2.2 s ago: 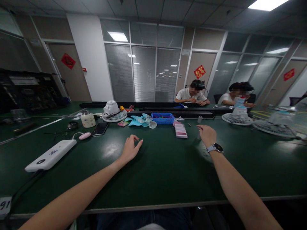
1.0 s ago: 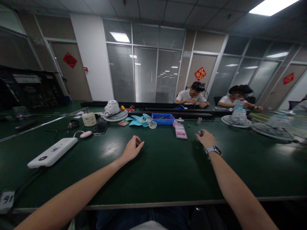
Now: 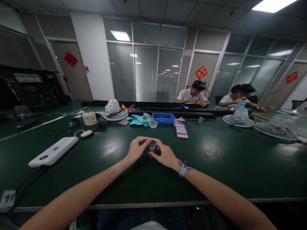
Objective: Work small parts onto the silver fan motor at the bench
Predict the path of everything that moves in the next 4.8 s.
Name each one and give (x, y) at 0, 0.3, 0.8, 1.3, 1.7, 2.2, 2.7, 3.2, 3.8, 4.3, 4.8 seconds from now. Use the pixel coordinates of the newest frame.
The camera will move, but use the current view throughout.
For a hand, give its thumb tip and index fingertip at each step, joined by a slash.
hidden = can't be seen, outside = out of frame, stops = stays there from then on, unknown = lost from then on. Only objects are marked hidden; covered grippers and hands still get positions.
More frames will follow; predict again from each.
silver cylindrical fan motor: (153, 148) (156, 147) (201, 133) (200, 136) (200, 136) (200, 136) (200, 136) (201, 135) (155, 145) (154, 147) (161, 144)
left hand: (150, 141)/(152, 140) (147, 146)/(147, 146) (148, 148)/(148, 147) (138, 141)/(143, 144) (139, 143)/(140, 149) (140, 145)/(140, 152) (140, 145)/(139, 151) (140, 146)/(139, 152) (152, 145)/(153, 141) (152, 142)/(153, 142) (149, 150)/(149, 149)
right hand: (150, 155)/(151, 139) (155, 149)/(155, 136) (198, 133)/(202, 129) (153, 149)/(149, 141) (151, 150)/(147, 149) (199, 129)/(198, 127) (201, 130)/(200, 129) (197, 133)/(201, 131) (153, 149)/(153, 134) (150, 153)/(151, 137) (158, 147)/(161, 131)

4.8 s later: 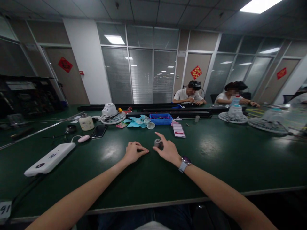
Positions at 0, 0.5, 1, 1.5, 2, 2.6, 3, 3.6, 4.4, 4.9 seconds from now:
silver cylindrical fan motor: (158, 144) (197, 132) (196, 134) (196, 134) (196, 134) (197, 132) (163, 139) (157, 144) (150, 152) (150, 152)
left hand: (147, 151)/(147, 149) (145, 145)/(146, 144) (141, 142)/(142, 142) (142, 143)/(142, 143) (142, 144)/(143, 144) (143, 144)/(143, 144) (149, 147)/(148, 143) (165, 170)/(162, 167) (181, 184)/(174, 169) (181, 188)/(175, 176)
right hand: (156, 147)/(158, 131) (194, 133)/(201, 127) (146, 154)/(142, 150) (181, 129)/(180, 127) (197, 128)/(197, 128) (193, 132)/(197, 127) (161, 140)/(162, 129) (148, 155)/(145, 142) (147, 158)/(145, 142) (147, 157)/(145, 142)

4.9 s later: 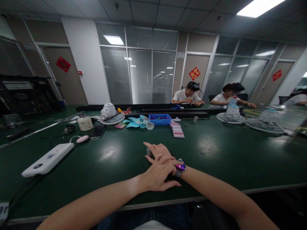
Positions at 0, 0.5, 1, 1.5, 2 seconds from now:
silver cylindrical fan motor: (150, 152) (151, 151) (152, 151) (150, 150) (188, 128)
left hand: (180, 188)/(175, 176) (168, 165)/(162, 157) (152, 146)/(148, 142) (147, 139)/(141, 137) (150, 150)/(146, 143)
right hand: (147, 157)/(145, 143) (147, 157)/(144, 148) (148, 156)/(150, 137) (147, 155)/(149, 136) (185, 129)/(192, 121)

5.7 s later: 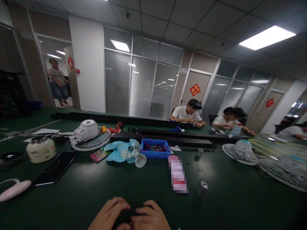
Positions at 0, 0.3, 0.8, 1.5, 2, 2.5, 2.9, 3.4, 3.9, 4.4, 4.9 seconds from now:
silver cylindrical fan motor: (202, 188) (202, 188) (202, 188) (202, 188) (203, 189) (140, 224) (139, 226) (149, 213) (208, 194) (206, 200) (206, 200)
tiny dark screw: hidden (195, 175) (204, 181) (203, 182) hidden hidden hidden hidden (129, 220) (129, 220) (133, 219)
right hand: (131, 229)/(131, 227) (200, 185)/(194, 178) (208, 187)/(204, 179) (205, 185)/(203, 181) (195, 193)/(198, 183) outside/(134, 205) outside/(135, 204) (151, 221)/(151, 193) (203, 193)/(207, 180) outside/(129, 218) (137, 219)/(136, 215)

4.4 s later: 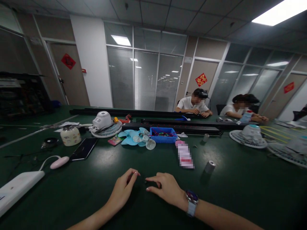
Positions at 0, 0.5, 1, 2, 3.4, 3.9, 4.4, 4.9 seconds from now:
silver cylindrical fan motor: (210, 167) (210, 167) (210, 167) (212, 167) (149, 185) (180, 169) (210, 165) (210, 169)
tiny dark screw: (145, 182) (149, 181) (213, 161) hidden hidden hidden (143, 185) (143, 185)
left hand: (138, 172)/(140, 176) (137, 172)/(139, 175) (137, 172)/(139, 172) (139, 174)/(139, 174) (142, 174)/(143, 173) (144, 186)/(146, 183) (140, 177)/(142, 175) (135, 174)/(137, 178)
right hand: (148, 191)/(146, 181) (152, 180)/(151, 179) (215, 161)/(214, 161) (208, 166)/(210, 161) (146, 194)/(148, 169) (178, 171)/(180, 155) (207, 163)/(209, 153) (145, 193)/(142, 183)

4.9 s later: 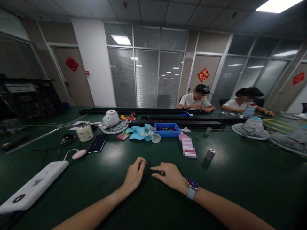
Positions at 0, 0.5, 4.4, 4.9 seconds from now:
tiny dark screw: (150, 171) (181, 152) hidden hidden
right hand: (154, 176)/(151, 169) (183, 154)/(180, 153) (208, 154)/(212, 150) (209, 154)/(212, 150)

